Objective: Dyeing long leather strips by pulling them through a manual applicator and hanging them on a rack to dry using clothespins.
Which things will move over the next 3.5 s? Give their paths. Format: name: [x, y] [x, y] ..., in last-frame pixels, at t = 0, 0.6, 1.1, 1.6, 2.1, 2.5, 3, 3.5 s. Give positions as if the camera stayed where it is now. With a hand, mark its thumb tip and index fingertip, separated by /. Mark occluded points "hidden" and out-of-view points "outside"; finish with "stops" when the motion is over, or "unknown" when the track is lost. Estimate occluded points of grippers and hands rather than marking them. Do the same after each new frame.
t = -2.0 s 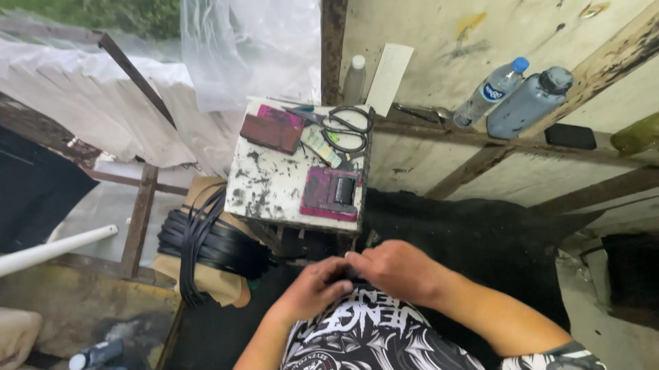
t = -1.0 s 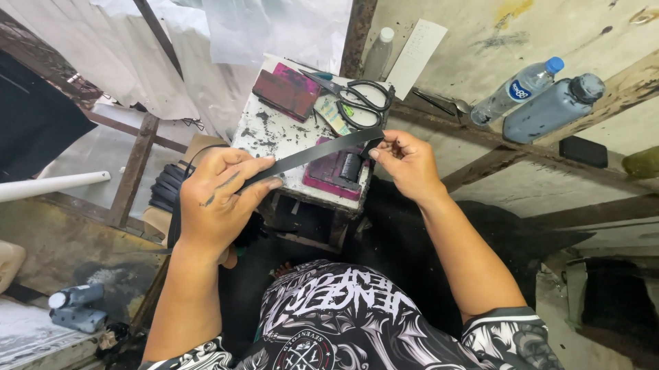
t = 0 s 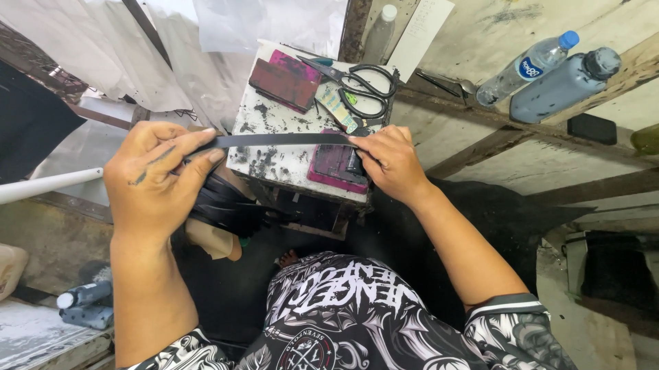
long black leather strip: [283, 139] [279, 130] [252, 131] [261, 135] [372, 153] [394, 160] [421, 170] [442, 184]
left hand: [218, 145]/[208, 130] [206, 126]/[208, 119] [336, 147]/[337, 141] [347, 149]/[349, 144] [349, 150]/[349, 145] [351, 152]/[349, 146] stops
right hand: [363, 150]/[351, 142] [350, 152]/[345, 150] [351, 151]/[350, 152] [371, 153]/[371, 157] [405, 158]/[403, 164] [443, 171]/[438, 173] [493, 192]/[488, 195] [534, 221]/[531, 219]

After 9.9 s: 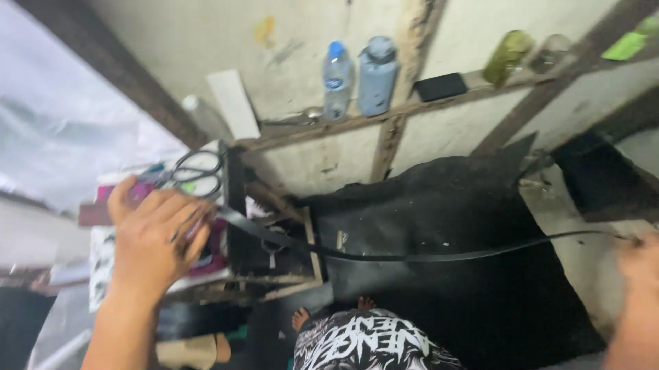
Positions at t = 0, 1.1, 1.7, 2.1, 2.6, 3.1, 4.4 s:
long black leather strip: [412, 258] [431, 315] outside outside outside outside hidden
left hand: [208, 213]/[207, 212] [511, 172]/[481, 174] outside outside outside outside unknown
right hand: [624, 240]/[628, 241] outside/[534, 369] outside outside outside outside unknown

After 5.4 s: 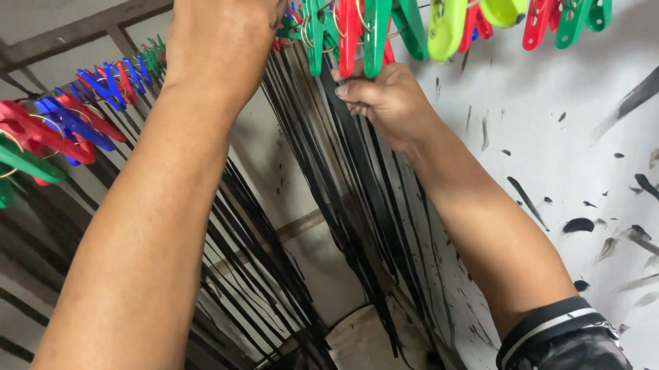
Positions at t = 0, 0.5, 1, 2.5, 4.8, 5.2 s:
long black leather strip: [369, 185] [375, 185] [377, 192] [356, 217] hidden hidden
right hand: [340, 92]/[333, 78] [328, 78]/[326, 47] [327, 72]/[331, 52] [344, 147]/[329, 137] unknown

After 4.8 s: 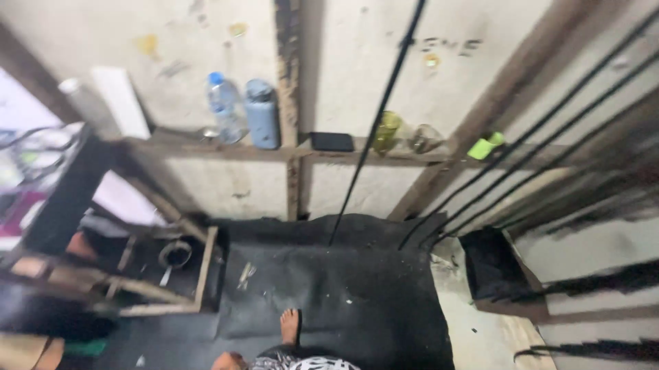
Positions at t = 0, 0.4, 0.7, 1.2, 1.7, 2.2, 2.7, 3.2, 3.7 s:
left hand: [249, 358]/[242, 358] outside outside outside outside outside outside outside outside

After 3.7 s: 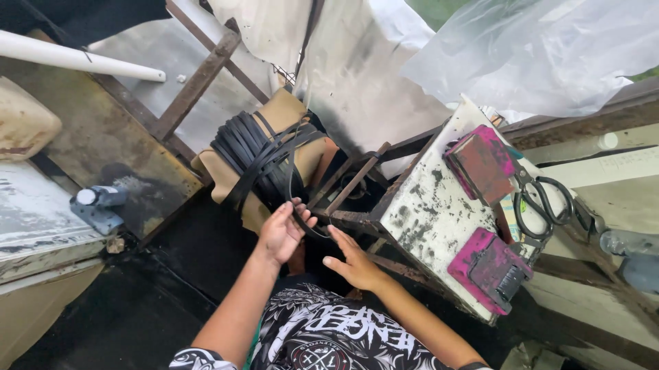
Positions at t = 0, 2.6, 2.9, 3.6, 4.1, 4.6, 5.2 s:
long black leather strip: [291, 190] [350, 286] [429, 343] outside outside [526, 347] [569, 275]
left hand: [290, 203]/[298, 200] [184, 201]/[122, 200] [415, 334]/[423, 315] [492, 350]/[491, 341] [496, 356]/[495, 346] [462, 322]/[470, 315] [543, 299]/[550, 291]
right hand: [327, 262]/[328, 233] [447, 365]/[445, 351] [442, 365]/[435, 355] outside outside outside [538, 298]/[544, 299]

